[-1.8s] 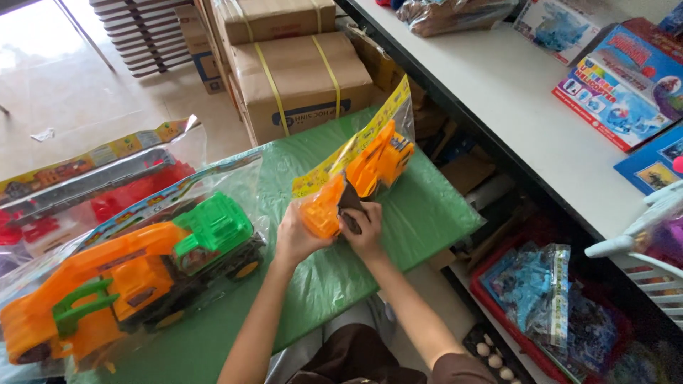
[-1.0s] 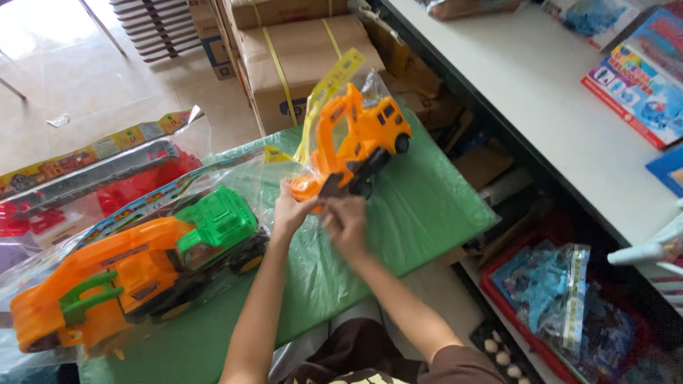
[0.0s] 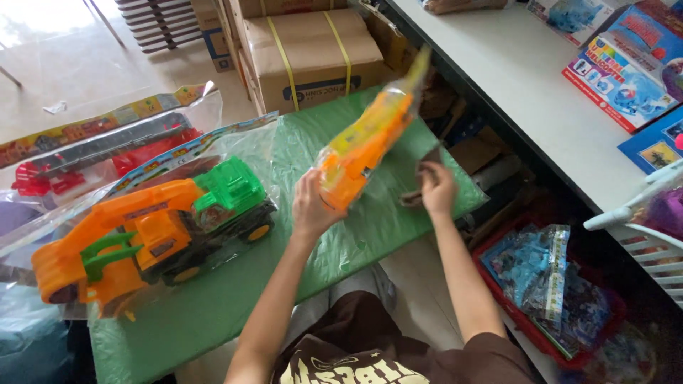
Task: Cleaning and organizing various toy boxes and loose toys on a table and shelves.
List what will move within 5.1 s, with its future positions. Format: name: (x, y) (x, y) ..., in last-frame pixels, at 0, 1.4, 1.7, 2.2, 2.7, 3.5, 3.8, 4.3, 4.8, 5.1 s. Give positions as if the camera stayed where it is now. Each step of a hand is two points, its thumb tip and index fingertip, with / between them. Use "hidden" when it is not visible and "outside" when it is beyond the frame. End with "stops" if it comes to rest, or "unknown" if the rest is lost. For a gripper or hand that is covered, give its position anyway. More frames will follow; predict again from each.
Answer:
bagged yellow-orange toy excavator: (365, 144) (372, 168) (373, 171) (373, 171) (373, 164) (382, 163) (383, 156) (355, 132) (346, 135) (348, 138)
brown cleaning cloth: (424, 179) (413, 98) (386, 127) (417, 158) (375, 185) (453, 201) (431, 203) (422, 185) (411, 205) (411, 205)
left hand: (344, 204)/(320, 172) (336, 221)/(346, 207) (336, 222)/(345, 206) (336, 225)/(346, 210) (337, 227)/(344, 209) (348, 215)/(362, 208) (343, 203)/(355, 189) (327, 191)/(323, 178) (353, 194)/(326, 173) (341, 193)/(299, 171)
right hand: (424, 172)/(423, 167) (404, 101)/(405, 107) (379, 128)/(380, 132) (421, 162)/(419, 161) (368, 202)/(370, 191) (464, 196)/(471, 195) (433, 193)/(444, 190) (399, 190)/(410, 180) (367, 203)/(358, 174) (399, 180)/(403, 164)

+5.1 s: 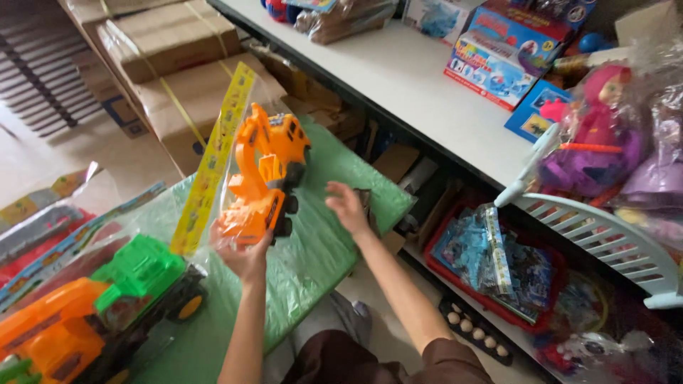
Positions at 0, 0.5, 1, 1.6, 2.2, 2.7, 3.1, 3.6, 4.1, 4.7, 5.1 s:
bagged yellow-orange toy excavator: (261, 176) (342, 146) (396, 67) (394, 46) (375, 8) (381, 2) (381, 4) (367, 8) (377, 3) outside outside
left hand: (269, 231)/(220, 221) (282, 212)/(252, 171) (336, 107)/(322, 74) (340, 70)/(322, 49) (335, 53)/(324, 32) (356, 60)/(348, 43) (355, 65)/(351, 54) (346, 58)/(324, 41) (357, 62)/(335, 32) (354, 49)/(334, 20) (358, 57)/(343, 22)
right hand: (326, 202)/(327, 185) (433, 139)/(420, 122) (452, 106)/(468, 85) (432, 100)/(459, 64) (404, 75)/(406, 16) (400, 56)/(414, 14) (400, 54)/(415, 13) (408, 55)/(410, 26) (391, 61)/(395, 36) (367, 57)/(373, 41) (361, 62)/(372, 41)

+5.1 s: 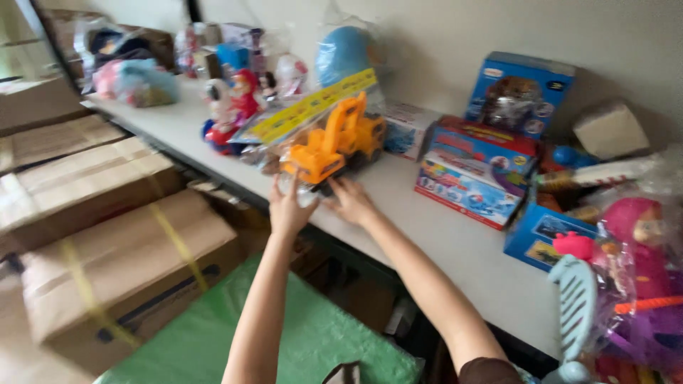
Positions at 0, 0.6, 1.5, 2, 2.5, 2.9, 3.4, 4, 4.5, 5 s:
bagged yellow-orange toy excavator: (331, 141) (315, 308) stops
brown cleaning cloth: (344, 374) (344, 374) (344, 374) (344, 374) outside outside outside (234, 363) (304, 299) outside
left hand: (318, 200)/(295, 165) outside/(239, 372) unknown
right hand: (322, 202)/(332, 176) outside outside outside/(245, 369) outside outside outside outside (275, 339)/(289, 323) outside

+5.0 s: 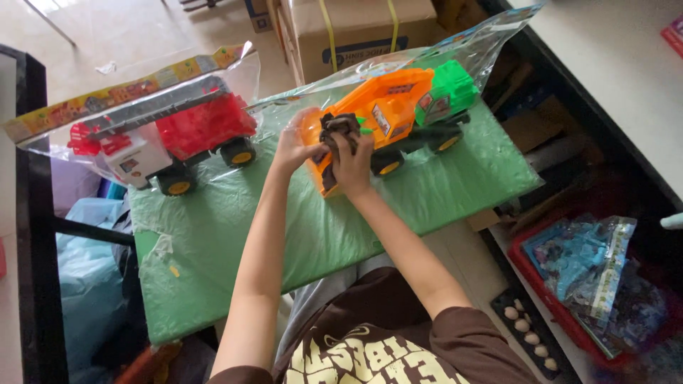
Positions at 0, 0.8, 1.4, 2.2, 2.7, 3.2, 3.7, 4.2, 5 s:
brown cleaning cloth: (339, 131) (410, 139) (450, 115) (352, 173) (487, 159) (490, 195) (472, 206) (391, 219) (371, 178)
bagged orange and green toy truck: (384, 119) (380, 118) (384, 107) (381, 118) (390, 137) (390, 133) (405, 127) (394, 132) (379, 115)
left hand: (329, 148)/(318, 110) (327, 141)/(318, 107) (327, 134)/(319, 103) (327, 141)/(319, 110) (320, 156)/(321, 117) (330, 113)/(282, 90) (382, 151)/(369, 117) (296, 159)/(307, 138) (364, 174)/(313, 144)
right hand: (335, 144)/(336, 130) (404, 116)/(428, 97) (462, 105)/(470, 93) (352, 170)/(359, 166) (495, 147)/(520, 125) (495, 173)/(495, 146) (476, 179)/(486, 158) (410, 172)/(417, 168) (366, 170)/(379, 151)

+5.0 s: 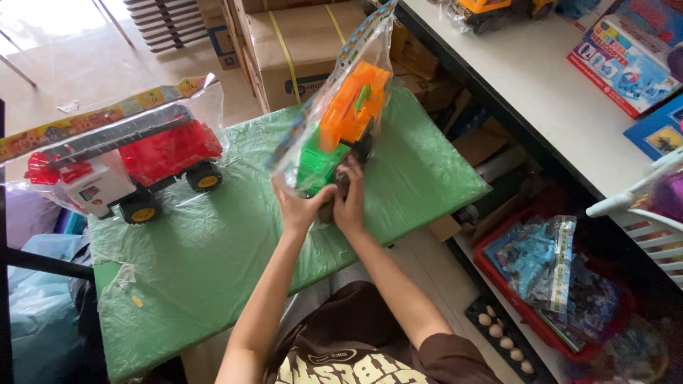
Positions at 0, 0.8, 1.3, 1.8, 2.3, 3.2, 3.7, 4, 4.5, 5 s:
brown cleaning cloth: (337, 190) (337, 123) (320, 121) (379, 100) (284, 165) (387, 162) (399, 158) stops
bagged orange and green toy truck: (339, 133) (330, 136) (327, 124) (326, 118) (316, 109) (313, 120) (337, 136) (336, 136) (397, 77) (534, 9)
left hand: (332, 188)/(281, 165) (293, 173)/(271, 150) (284, 164)/(267, 139) (287, 157)/(271, 137) (266, 137)/(253, 122) (261, 162)/(243, 141) (305, 184)/(259, 147) (309, 175)/(267, 150) (354, 135)/(299, 103) (497, 66)/(454, 29)
right hand: (333, 184)/(343, 166) (329, 126)/(327, 116) (310, 139)/(303, 128) (389, 78)/(393, 69) (283, 182)/(282, 172) (388, 164)/(397, 147) (350, 151)/(371, 130) (349, 158)/(365, 138) (393, 144)/(413, 112) (496, 83)/(527, 51)

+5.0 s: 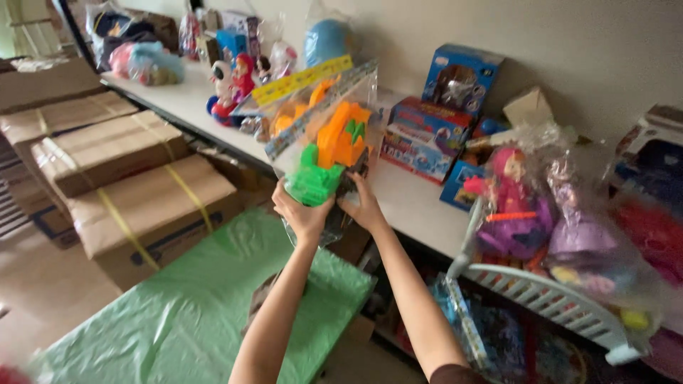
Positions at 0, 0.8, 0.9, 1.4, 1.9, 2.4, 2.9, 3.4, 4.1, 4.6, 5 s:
brown cleaning cloth: (264, 299) (264, 299) (264, 299) (264, 299) (264, 299) (264, 299) (264, 299) (264, 299) (169, 375) (169, 313) (217, 254)
bagged orange and green toy truck: (329, 160) (331, 130) (336, 124) (343, 118) (308, 163) stops
bagged red toy fire truck: outside outside outside outside outside outside outside outside outside outside (141, 383)
left hand: (330, 193)/(283, 178) (328, 164)/(284, 141) (330, 165)/(292, 138) (339, 183)/(332, 166) (229, 285)/(222, 287) outside outside outside outside outside outside
right hand: (338, 201)/(349, 172) (313, 203)/(337, 165) (322, 189)/(347, 155) (338, 171)/(354, 148) (283, 216)/(287, 213) (73, 377)/(75, 355) (45, 375)/(59, 349) (220, 297)/(216, 292) (172, 364)/(178, 344) (170, 326)/(178, 314) (223, 262)/(233, 258)

